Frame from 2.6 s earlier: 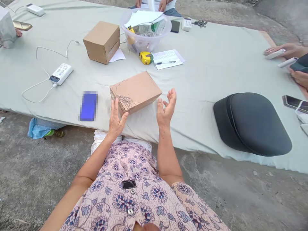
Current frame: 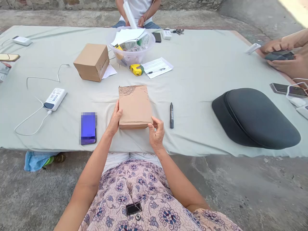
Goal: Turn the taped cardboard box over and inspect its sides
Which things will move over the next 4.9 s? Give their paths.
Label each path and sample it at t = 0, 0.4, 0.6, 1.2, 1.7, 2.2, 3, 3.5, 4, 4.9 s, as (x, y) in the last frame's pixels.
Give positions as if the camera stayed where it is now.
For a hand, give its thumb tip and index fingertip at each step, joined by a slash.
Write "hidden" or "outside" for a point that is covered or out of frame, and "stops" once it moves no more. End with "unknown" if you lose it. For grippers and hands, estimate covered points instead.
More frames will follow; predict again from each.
taped cardboard box with black line print: (134, 107) (133, 108) (136, 103) (136, 103) (143, 101) (133, 102) (136, 106) (129, 103) (130, 103) (136, 103)
left hand: (121, 110)/(120, 101) (122, 121)/(116, 111) (122, 116)/(119, 106) (127, 118)/(122, 107) (123, 118)/(124, 112) (126, 125)/(121, 110) (120, 122)/(121, 110) (112, 120)/(119, 111) unknown
right hand: (149, 124)/(151, 118) (149, 125)/(148, 119) (151, 123)/(151, 115) (149, 121)/(148, 115) (153, 118)/(150, 113) (133, 120)/(136, 117) (143, 124)/(143, 117) (137, 127)/(141, 115) (138, 127)/(140, 117) (144, 125)/(152, 113)

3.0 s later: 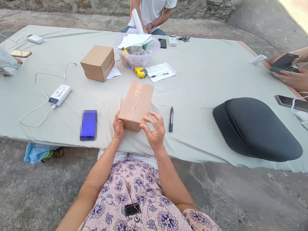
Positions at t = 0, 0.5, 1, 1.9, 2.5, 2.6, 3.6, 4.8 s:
taped cardboard box with black line print: (136, 106) (130, 103) (131, 103) (137, 104) (148, 110) (148, 112) (144, 108) (138, 111)
left hand: (119, 121)/(122, 110) (112, 118)/(120, 110) unknown
right hand: (141, 124)/(143, 118) (136, 126)/(141, 116) (137, 127)/(140, 118) (142, 125)/(152, 114) (158, 113)/(179, 102) (169, 111)/(179, 105) (166, 117)/(167, 111) (151, 121)/(162, 111)

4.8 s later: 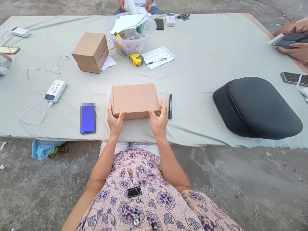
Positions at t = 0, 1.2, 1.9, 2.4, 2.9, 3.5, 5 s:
taped cardboard box with black line print: (136, 101) (142, 106) (145, 117) (136, 97) (144, 94) (146, 105) (152, 92)
left hand: (125, 112)/(112, 103) (146, 130)/(144, 129) (124, 99)/(131, 96) (112, 91)/(118, 90) (127, 110)/(121, 102) (128, 100)/(124, 92) (136, 109)/(127, 96)
right hand: (149, 110)/(160, 99) (156, 106)/(162, 81) (161, 99)/(152, 87) (153, 105)/(150, 93) (157, 105)/(152, 102) (131, 140)/(126, 138) (133, 127)/(132, 124)

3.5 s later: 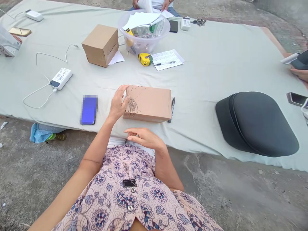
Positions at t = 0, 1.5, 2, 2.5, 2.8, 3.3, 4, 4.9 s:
taped cardboard box with black line print: (148, 103) (154, 91) (154, 90) (145, 91) (145, 92) (142, 91) (144, 90) hidden
black marker pen: (172, 110) (172, 110) (172, 110) (172, 110) (172, 110) (172, 110) (172, 113) (128, 119)
left hand: (131, 96)/(129, 87) (137, 106)/(131, 92) (137, 99)/(133, 83) (133, 96)/(128, 88) (132, 96)/(127, 89) (132, 105)/(123, 90) (133, 111)/(126, 97) unknown
right hand: (129, 135)/(124, 132) (132, 123)/(131, 120) (145, 112)/(161, 99) (142, 110)/(151, 99) (142, 110)/(150, 100) (152, 115)/(156, 105) (174, 117)/(172, 111) (135, 122)/(133, 119)

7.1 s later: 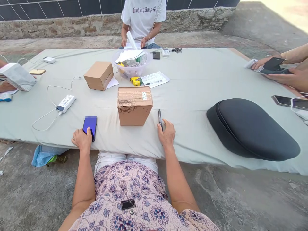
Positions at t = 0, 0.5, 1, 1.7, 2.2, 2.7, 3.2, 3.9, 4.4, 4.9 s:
taped cardboard box with black line print: (134, 106) (134, 106) (134, 106) (134, 106) (134, 106) (134, 106) (134, 106) (134, 106) (133, 106) (125, 108)
smartphone with blue screen: (90, 128) (95, 128) (97, 128) (124, 128) (126, 129) (121, 121) (93, 130) stops
left hand: (89, 129)/(86, 130) (87, 127)/(88, 127) (89, 129)/(89, 129) (115, 131)/(114, 130) (115, 133)/(115, 131) (111, 126)/(111, 125) (86, 128)/(86, 130) (113, 121)/(100, 107) (127, 110)/(125, 99) (116, 111)/(115, 103)
right hand: (159, 125)/(162, 120) (160, 124)/(163, 120) (166, 125)/(165, 122) (128, 154)/(128, 138) (129, 149)/(129, 140) (135, 145)/(133, 137) (148, 128)/(147, 127) (145, 129)/(147, 121) (144, 131)/(144, 121) (146, 130)/(147, 122)

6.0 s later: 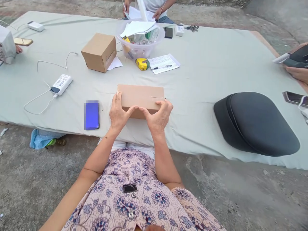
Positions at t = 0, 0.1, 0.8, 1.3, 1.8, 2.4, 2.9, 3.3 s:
taped cardboard box with black line print: (141, 101) (140, 102) (143, 102) (140, 100) (144, 100) (149, 105) (149, 103) (154, 98)
left hand: (138, 106)/(122, 91) (136, 106)/(121, 91) (134, 107)/(120, 93) (134, 107)/(121, 93) (135, 105)/(122, 92) (125, 105)/(123, 93) (129, 105)/(121, 94) (134, 111)/(135, 102)
right hand: (142, 107)/(156, 102) (145, 107)/(156, 103) (94, 161)/(91, 154) (151, 107)/(167, 93) (154, 106)/(160, 96) (154, 116)/(166, 100) (149, 115)/(158, 103) (155, 114)/(154, 110)

